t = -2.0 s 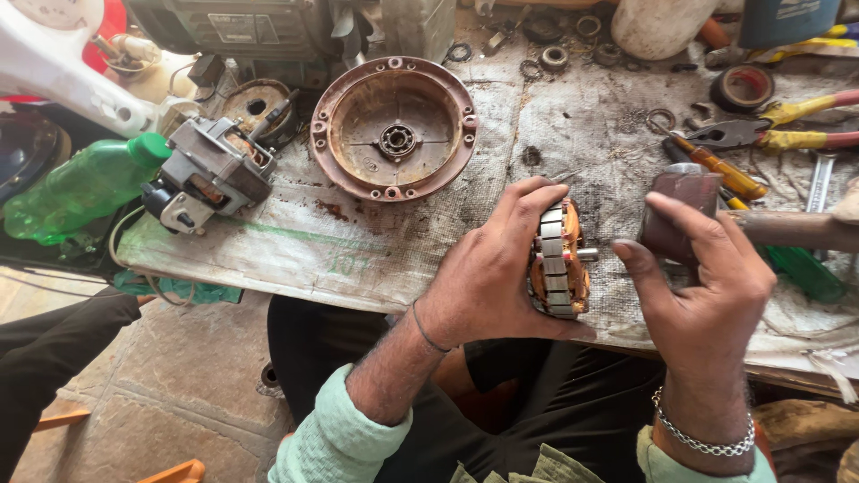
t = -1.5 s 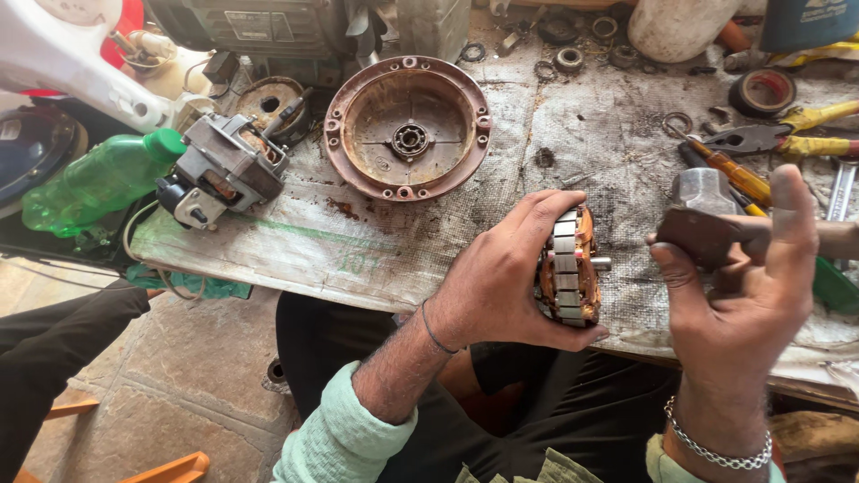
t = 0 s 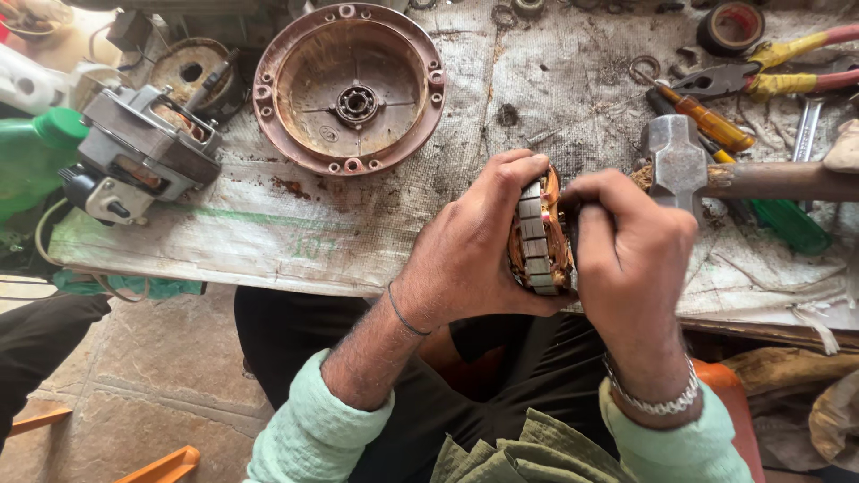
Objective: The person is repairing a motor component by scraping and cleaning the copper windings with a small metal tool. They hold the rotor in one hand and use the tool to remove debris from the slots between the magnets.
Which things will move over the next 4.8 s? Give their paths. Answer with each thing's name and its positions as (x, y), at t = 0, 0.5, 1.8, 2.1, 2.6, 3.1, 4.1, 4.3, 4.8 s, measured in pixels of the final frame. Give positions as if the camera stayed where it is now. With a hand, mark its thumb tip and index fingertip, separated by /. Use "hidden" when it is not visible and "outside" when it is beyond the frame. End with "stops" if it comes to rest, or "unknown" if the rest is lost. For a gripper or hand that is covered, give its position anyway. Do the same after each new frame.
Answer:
folded dark brown sandpaper: (574, 228) (574, 245) (592, 250) (601, 250) (594, 264) (602, 279) (653, 266) (626, 270) (595, 254)
right hand: (594, 197)/(572, 189) (592, 200)/(575, 198) (607, 221)/(594, 211) (589, 233)/(619, 204) (570, 252)/(609, 233) (571, 260)/(606, 236) (618, 271)/(694, 220) (598, 286)/(650, 242) (572, 243)/(605, 230)

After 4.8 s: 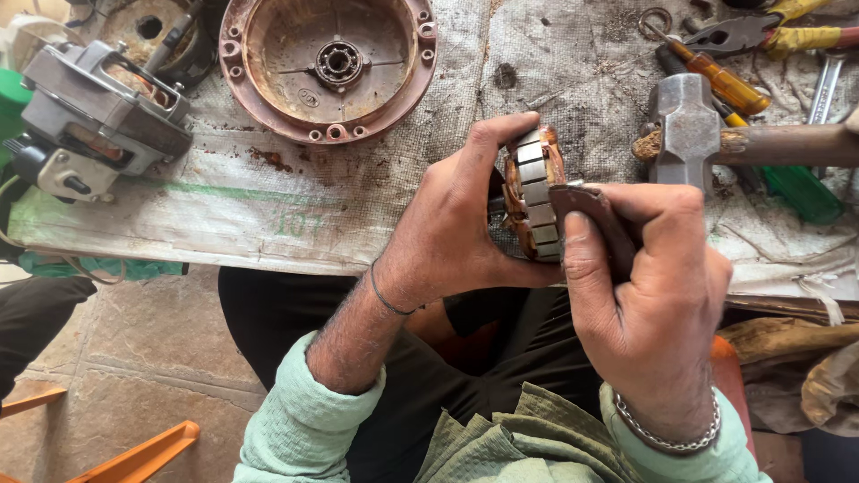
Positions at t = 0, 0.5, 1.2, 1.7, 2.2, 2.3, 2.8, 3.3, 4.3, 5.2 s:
folded dark brown sandpaper: (597, 225) (599, 213) (600, 234) (647, 258) (604, 252) (607, 253) (606, 242) (609, 249) (605, 255) (648, 258)
left hand: (568, 267)/(535, 114) (569, 268)/(534, 124) (573, 267)/(537, 119) (568, 263)/(525, 107) (564, 264)/(526, 115) (568, 267)/(530, 108) (558, 252)/(527, 100) (551, 252)/(527, 96) (547, 265)/(527, 110) (550, 263)/(528, 98)
right hand: (573, 214)/(609, 200) (581, 205)/(614, 161) (567, 224)/(597, 181) (616, 238)/(659, 204) (571, 240)/(604, 207) (579, 242)/(605, 215) (582, 232)/(597, 201) (579, 234)/(590, 208) (571, 229)/(588, 205) (612, 235)/(642, 208)

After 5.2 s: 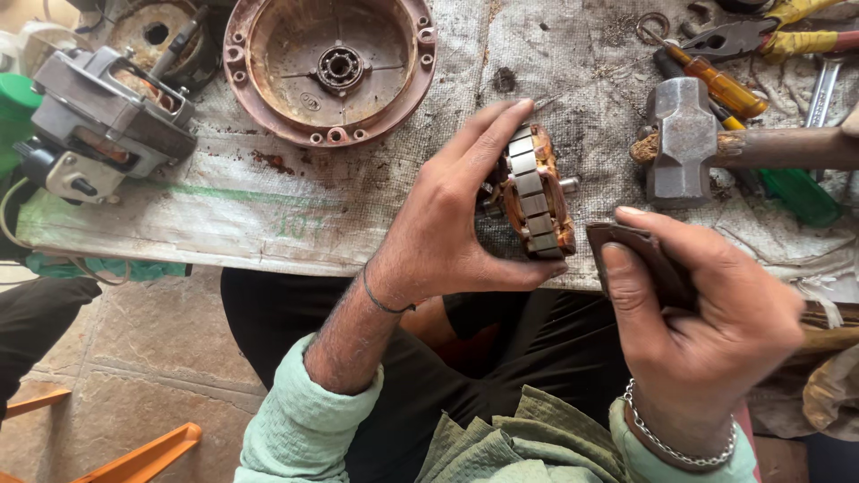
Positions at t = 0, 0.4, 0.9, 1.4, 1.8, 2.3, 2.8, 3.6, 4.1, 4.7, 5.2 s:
copper-wound motor rotor with shaft: (534, 192) (525, 194) (526, 192) (523, 177) (519, 181) (524, 181) (520, 177) stops
folded dark brown sandpaper: (644, 262) (601, 261) (604, 270) (622, 253) (577, 255) (587, 267) (571, 253) (625, 226) (651, 243) (605, 245) (603, 252)
left hand: (548, 266)/(525, 103) (538, 267)/(522, 115) (544, 265)/(525, 113) (549, 253)/(507, 108) (541, 254)/(505, 104) (547, 254)/(514, 97) (541, 252)/(502, 103) (548, 251)/(501, 89) (551, 252)/(501, 84) (547, 252)/(502, 79) (545, 253)/(504, 88)
right hand: (608, 239)/(638, 212) (573, 243)/(594, 225) (573, 242)/(586, 219) (597, 232)/(615, 216) (558, 238)/(574, 225) (571, 253)/(577, 231) (567, 243)/(574, 226) (623, 247)/(654, 202) (638, 233)/(637, 219) (580, 231)/(587, 197) (579, 241)/(579, 209)

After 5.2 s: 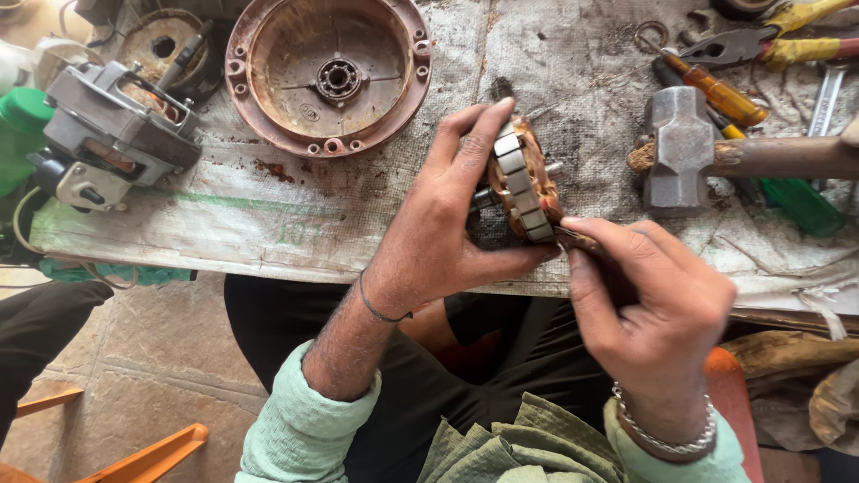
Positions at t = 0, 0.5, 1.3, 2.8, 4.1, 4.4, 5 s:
folded dark brown sandpaper: (600, 260) (596, 268) (598, 267) (589, 273) (640, 249) (623, 272) (585, 280)
right hand: (577, 249)/(576, 217) (575, 247)/(572, 212) (571, 248)/(562, 214) (570, 254)/(560, 221) (611, 226)/(629, 201) (595, 254)/(616, 233) (572, 267)/(573, 241)

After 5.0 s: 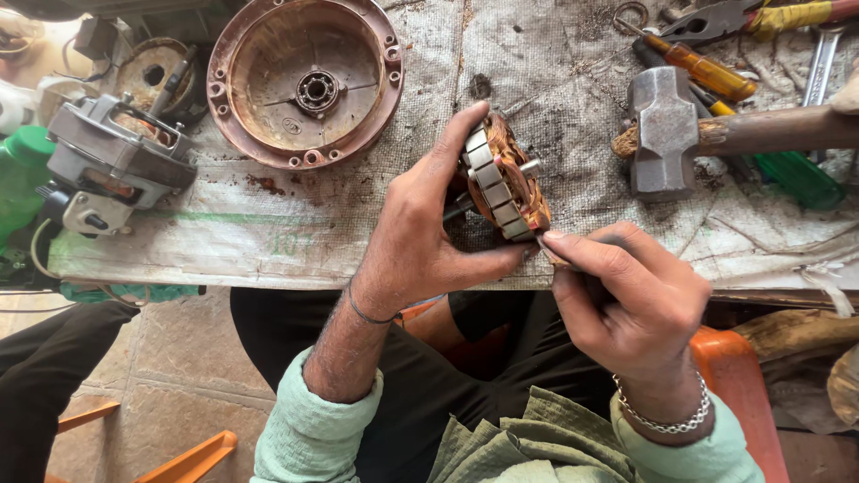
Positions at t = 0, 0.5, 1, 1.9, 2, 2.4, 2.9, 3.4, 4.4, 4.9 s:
folded dark brown sandpaper: (574, 268) (572, 256) (583, 260) (576, 264) (599, 268) (580, 256) (575, 255) (576, 252) (579, 258) (576, 259)
right hand: (562, 256)/(559, 230) (559, 238)/(556, 195) (566, 238)/(570, 195) (563, 242)/(557, 210) (571, 243)/(567, 216) (562, 240)/(568, 221) (572, 243)/(567, 225) (566, 239)/(559, 214) (553, 249)/(568, 234) (557, 245)/(556, 230)

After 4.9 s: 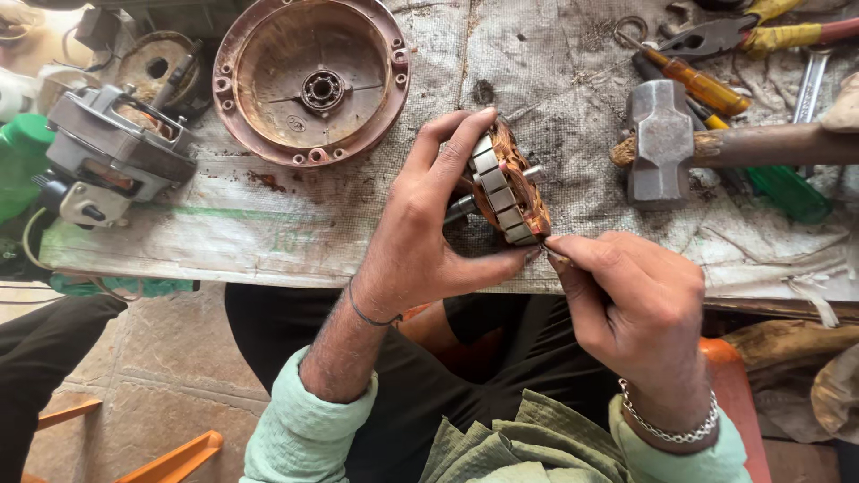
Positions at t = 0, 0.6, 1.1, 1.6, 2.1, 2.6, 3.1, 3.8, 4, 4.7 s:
folded dark brown sandpaper: (570, 264) (568, 269) (636, 259) (584, 265) (565, 264) (579, 273) (574, 271) (557, 238) (558, 232) (597, 249)
left hand: (523, 254)/(484, 108) (523, 253)/(485, 108) (519, 245)/(478, 95) (528, 249)/(472, 106) (526, 248)/(478, 105) (518, 252)/(474, 118) (513, 246)/(473, 114) (519, 248)/(466, 107) (518, 249)/(466, 107) (519, 242)/(464, 93)
right hand: (552, 250)/(552, 235) (553, 250)/(556, 234) (600, 234)/(612, 219) (548, 249)/(569, 233) (553, 251)/(552, 233) (554, 259)/(565, 243) (547, 256)/(560, 243) (545, 232)/(567, 210) (544, 224)/(568, 204) (571, 243)/(590, 228)

